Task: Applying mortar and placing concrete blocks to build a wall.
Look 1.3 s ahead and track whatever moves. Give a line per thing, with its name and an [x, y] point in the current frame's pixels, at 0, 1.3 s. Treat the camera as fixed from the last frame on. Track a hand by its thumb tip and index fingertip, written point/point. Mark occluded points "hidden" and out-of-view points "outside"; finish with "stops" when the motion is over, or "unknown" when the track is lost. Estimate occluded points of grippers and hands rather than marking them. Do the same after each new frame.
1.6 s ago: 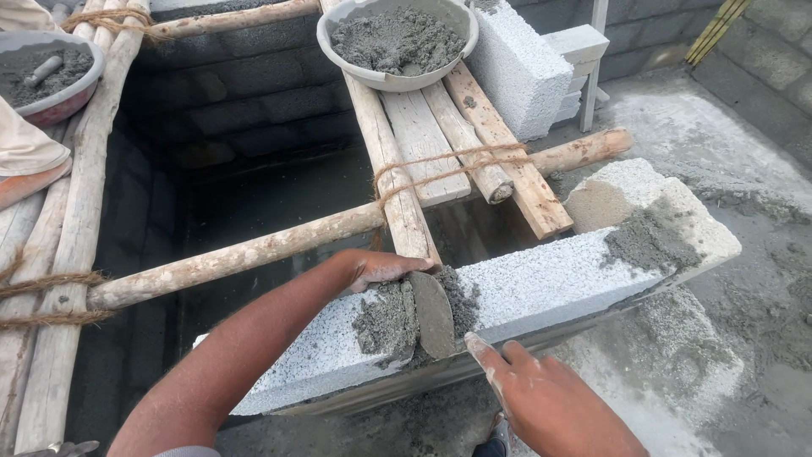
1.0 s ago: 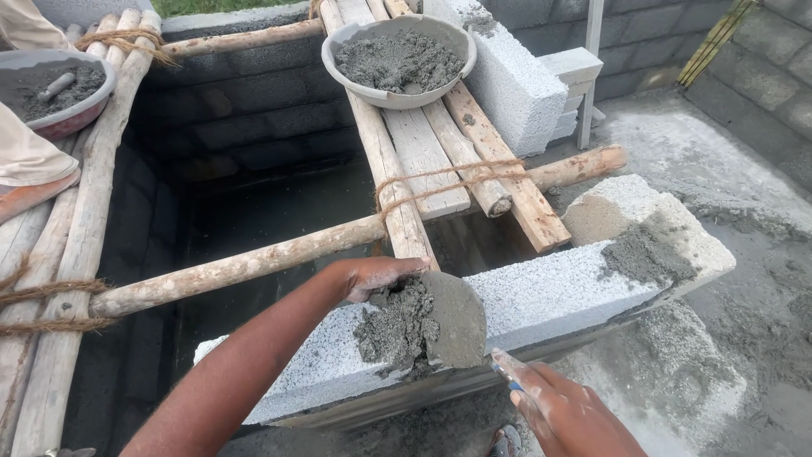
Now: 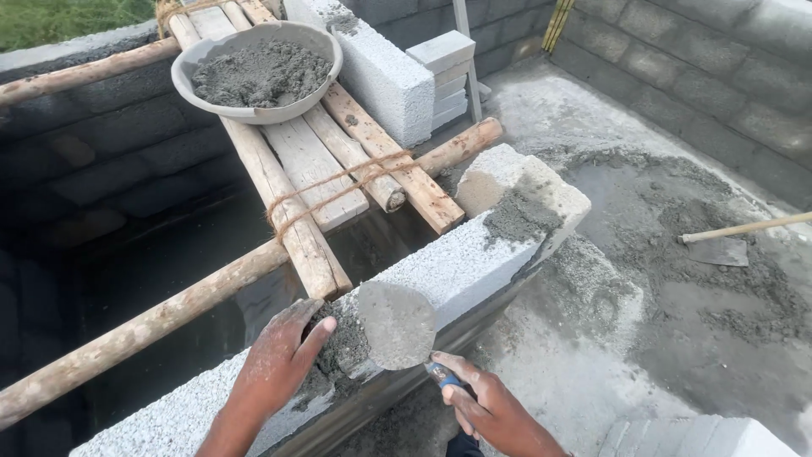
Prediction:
steel trowel with blue handle: [403, 333] [350, 353]
left hand: [330, 318]/[315, 304] [385, 399]/[366, 398]
right hand: [445, 389]/[434, 360] [435, 352]/[394, 341]

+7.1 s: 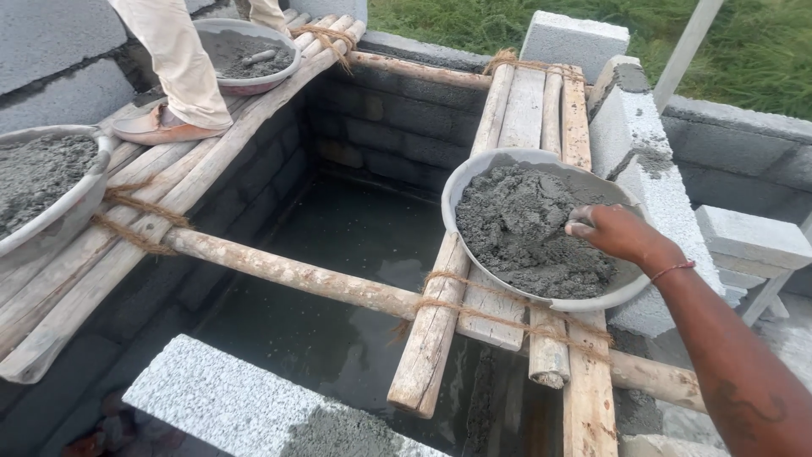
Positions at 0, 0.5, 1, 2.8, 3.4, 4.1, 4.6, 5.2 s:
steel trowel with blue handle: [565, 223] [375, 292] [207, 358] [542, 227] [399, 313] [396, 418] [387, 398] [264, 356]
right hand: [570, 230]/[572, 221] [409, 305]/[414, 272] [262, 396]/[251, 376] [554, 243]/[551, 228] [459, 330]/[435, 292] outside [451, 410]/[436, 383] [308, 365]/[301, 344]

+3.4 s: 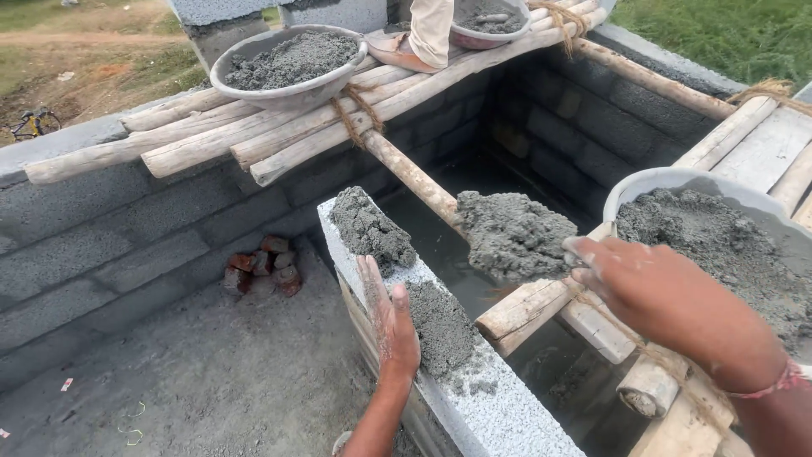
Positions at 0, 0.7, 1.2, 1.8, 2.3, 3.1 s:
steel trowel with blue handle: [539, 248] [483, 339] [480, 324] [410, 237] [388, 224] [424, 270]
left hand: [399, 292]/[366, 263] [416, 299]/[386, 263] [436, 301]/[399, 257] [371, 216]/[329, 198] [341, 221]/[326, 206] [382, 263]/[354, 242]
right hand: [589, 283]/[579, 248] [511, 435]/[492, 389] [534, 361]/[527, 339] [440, 257]/[436, 246] [426, 236]/[422, 223] [470, 283]/[461, 270]

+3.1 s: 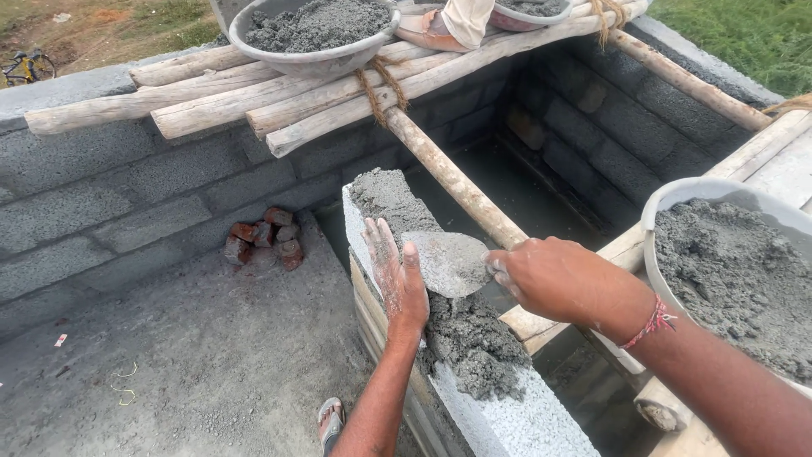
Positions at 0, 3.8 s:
steel trowel with blue handle: [457, 264] [806, 305]
left hand: [413, 252]/[378, 226] [352, 394]/[331, 366]
right hand: [508, 282]/[496, 266] outside

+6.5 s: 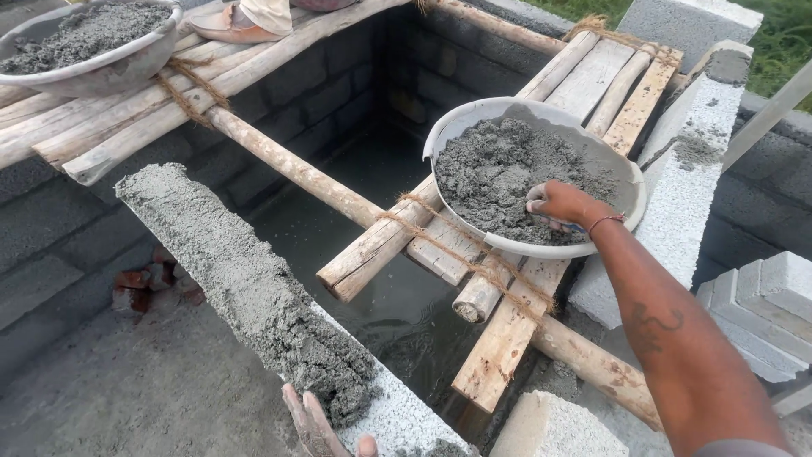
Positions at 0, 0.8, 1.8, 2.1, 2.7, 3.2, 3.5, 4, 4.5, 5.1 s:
steel trowel with blue handle: [527, 201] [500, 331] outside outside outside [584, 433] [603, 411] [425, 329] [378, 357] outside
right hand: [528, 212]/[525, 208] [560, 358]/[538, 317] outside outside outside outside outside [475, 338]/[457, 307] [436, 346]/[427, 325] outside/[560, 427]

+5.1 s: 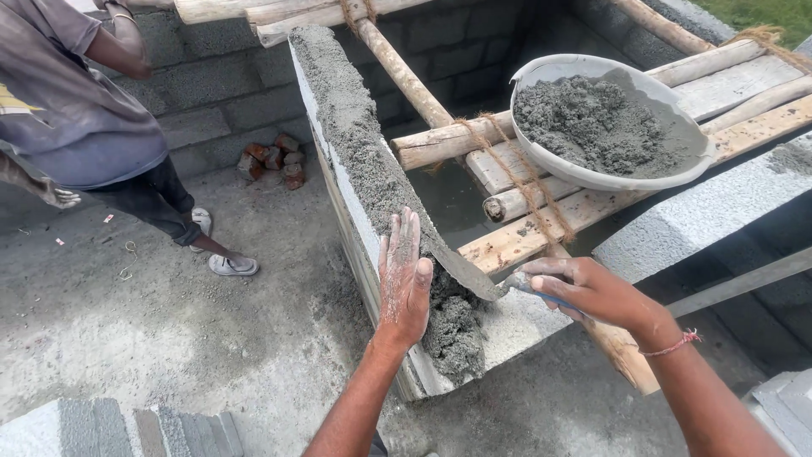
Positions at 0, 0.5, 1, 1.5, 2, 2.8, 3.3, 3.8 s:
steel trowel with blue handle: [472, 277] [523, 342] [488, 331] [416, 213] [358, 120] [370, 70] [347, 60] [412, 181]
left hand: [427, 271]/[411, 219] [507, 372]/[468, 295] [454, 350]/[413, 280] [386, 191]/[350, 176] [336, 106]/[317, 101] [288, 110]/[286, 111] unknown
right hand: [533, 284]/[523, 275] [587, 370]/[578, 346] [572, 412]/[552, 365] [473, 260]/[455, 226] [392, 147]/[392, 130] [395, 86]/[395, 72] [371, 57]/[368, 59] [453, 191]/[450, 182]

